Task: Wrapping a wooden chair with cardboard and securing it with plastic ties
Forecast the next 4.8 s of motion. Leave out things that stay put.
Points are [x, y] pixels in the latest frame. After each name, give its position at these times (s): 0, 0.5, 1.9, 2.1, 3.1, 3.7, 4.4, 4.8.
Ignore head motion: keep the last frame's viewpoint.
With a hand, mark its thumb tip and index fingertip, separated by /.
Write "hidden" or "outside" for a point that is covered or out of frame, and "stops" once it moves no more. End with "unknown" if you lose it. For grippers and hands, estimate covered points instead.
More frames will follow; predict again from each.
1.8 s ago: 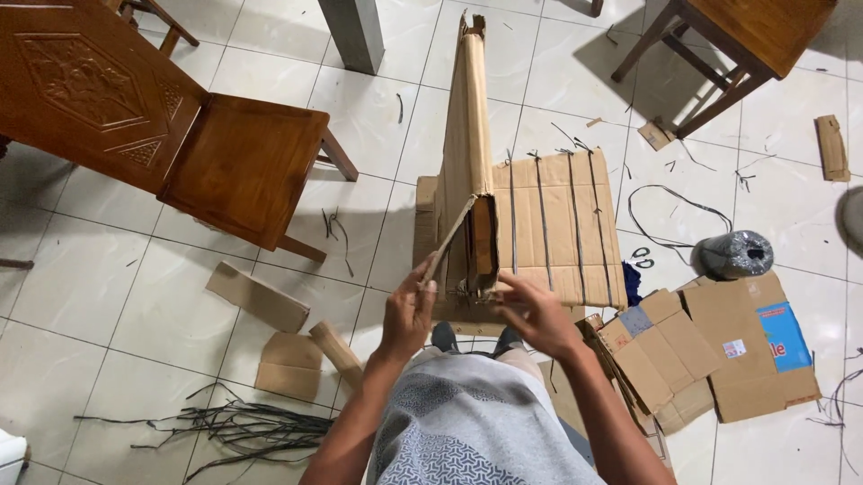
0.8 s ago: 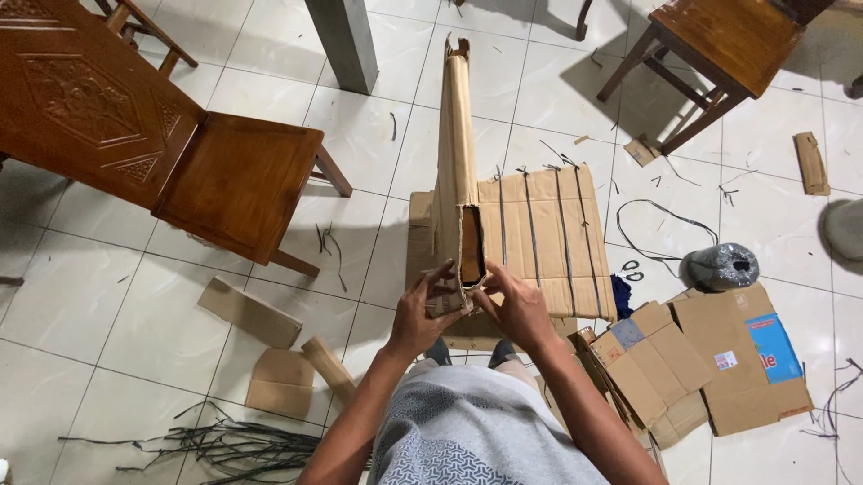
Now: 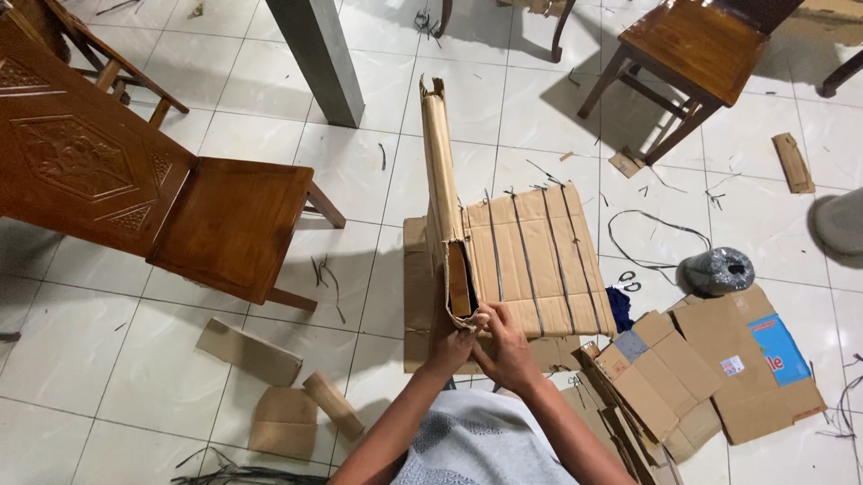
left hand: [489, 323]/[465, 282] [499, 313]/[453, 276] [470, 349]/[441, 317] [443, 381]/[429, 369] outside outside outside outside
right hand: [473, 340]/[470, 314] [482, 332]/[473, 319] [529, 399]/[527, 392] [561, 417]/[560, 415] [605, 425]/[602, 426] [541, 412]/[539, 406] [477, 478]/[477, 461] outside/[476, 477]

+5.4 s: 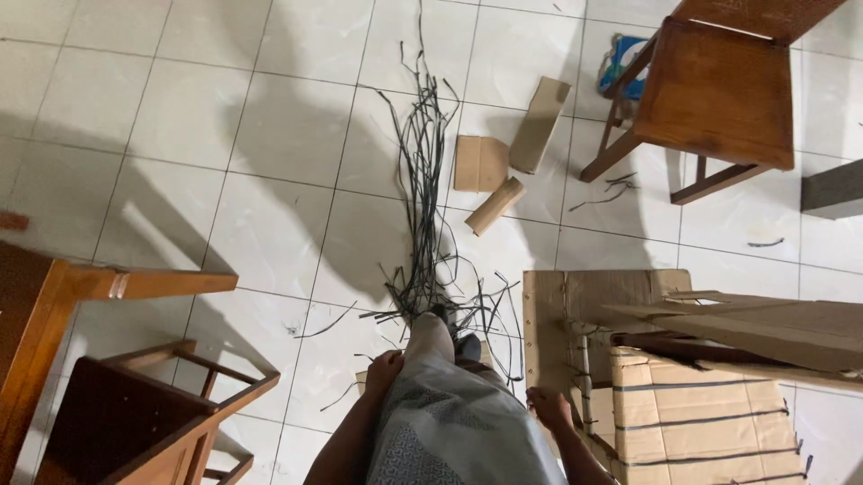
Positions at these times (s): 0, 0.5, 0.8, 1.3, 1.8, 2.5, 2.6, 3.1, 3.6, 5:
bunch of black plastic ties: [425, 216] [425, 216] [425, 216] [425, 216] [425, 216] [425, 216] [425, 216] [460, 230] [447, 222] [452, 228]
left hand: [403, 357]/[402, 352] [376, 348]/[376, 355] [347, 311]/[351, 314] [321, 229]/[322, 233] [340, 258]/[341, 254] [402, 240]/[404, 237] [411, 237]/[408, 241] [447, 243]/[451, 231] [443, 243]/[447, 231] [446, 250]/[445, 236]
right hand: [530, 393]/[527, 394] [519, 368]/[514, 372] [503, 374]/[500, 372] [419, 323]/[424, 320] [417, 323]/[416, 327] [452, 266]/[450, 276] [457, 258]/[457, 262] [461, 247]/[467, 247] [445, 245]/[449, 250] [451, 240]/[461, 243]

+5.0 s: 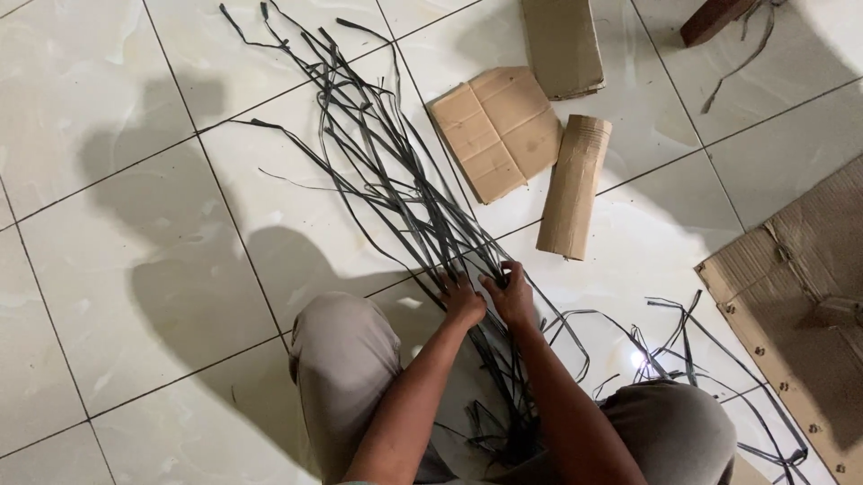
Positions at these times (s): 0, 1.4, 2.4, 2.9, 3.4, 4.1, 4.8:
bunch of black plastic ties: [465, 249] [498, 235] [514, 255] [490, 396] outside hidden hidden
left hand: [479, 292]/[461, 267] [494, 300]/[463, 272] [531, 275]/[535, 301] [494, 256]/[551, 368] unknown
right hand: [482, 278]/[501, 268] [521, 233]/[512, 257] [547, 316]/[546, 313] outside unknown

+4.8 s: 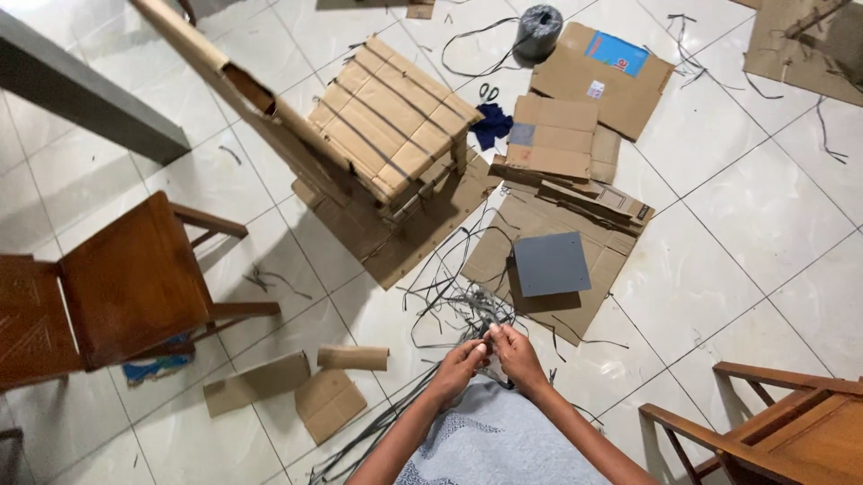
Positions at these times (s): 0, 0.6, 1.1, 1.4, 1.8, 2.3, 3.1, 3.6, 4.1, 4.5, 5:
bunch of black plastic ties: [483, 317] [530, 258] [511, 211] [483, 159] [441, 80] [418, 15] outside outside outside outside outside
single black plastic tie: hidden hidden hidden hidden [424, 191] [419, 167] [411, 92] [411, 85] [410, 98] stops
left hand: [481, 350]/[492, 347] [512, 290]/[517, 300] [499, 260]/[502, 272] [462, 217]/[465, 224] [417, 186]/[420, 191] [409, 165]/[415, 171] [401, 90]/[408, 94] [408, 82]/[412, 84] [404, 95]/[408, 97] stops
right hand: [494, 330]/[486, 344] [518, 298]/[516, 315] [508, 268]/[502, 279] [480, 215]/[483, 223] [458, 157]/[452, 166] [446, 102]/[443, 107] outside outside [423, 66]/[430, 81] [429, 78]/[434, 84] [419, 44]/[419, 51]

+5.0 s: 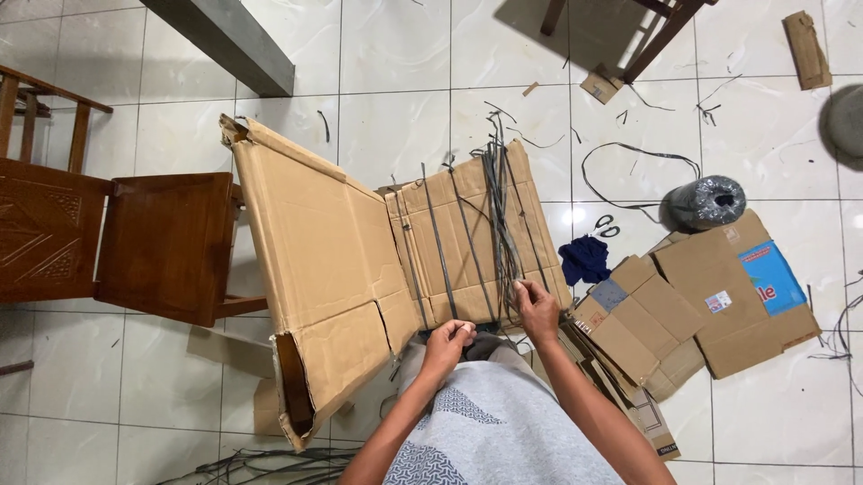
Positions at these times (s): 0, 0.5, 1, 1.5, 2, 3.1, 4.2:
single black plastic tie: [475, 330] [478, 321] [464, 309] [451, 234] [474, 244] [236, 206] [288, 178]
left hand: [469, 328]/[474, 325] [470, 296]/[481, 307] [409, 272]/[421, 268] [386, 265]/[389, 257] [451, 256]/[463, 267] [88, 172]/[109, 169] [249, 275]/[266, 281]
right hand: [516, 285]/[512, 285] [480, 359]/[483, 362] [517, 333]/[516, 338] [528, 226]/[533, 236] [504, 227]/[507, 232] [352, 125]/[357, 133] [366, 276]/[363, 282]

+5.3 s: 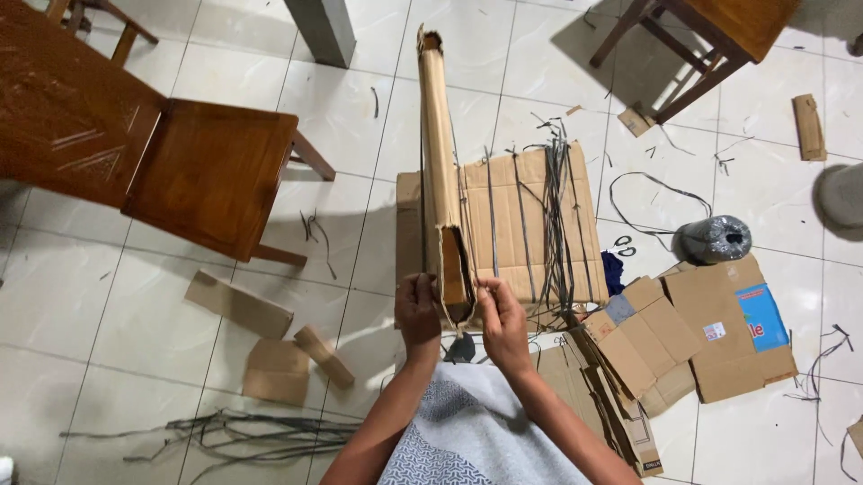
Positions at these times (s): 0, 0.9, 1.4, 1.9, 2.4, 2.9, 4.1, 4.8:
single black plastic tie: [456, 168] [472, 234] [472, 244] [470, 245] [472, 248] [475, 254] stops
left hand: [421, 276]/[433, 280] [462, 322]/[462, 318] [445, 326]/[449, 327] [464, 323]/[466, 322] [462, 319]/[468, 314] [474, 314]/[476, 316] [480, 327]/[478, 319] [470, 330]/[470, 321]
right hand: [482, 291]/[472, 284] [483, 339]/[480, 336] [468, 335]/[456, 306] [482, 313]/[467, 311] [497, 336]/[473, 319] [504, 353]/[486, 336] [481, 346]/[482, 341] [463, 327]/[466, 322]

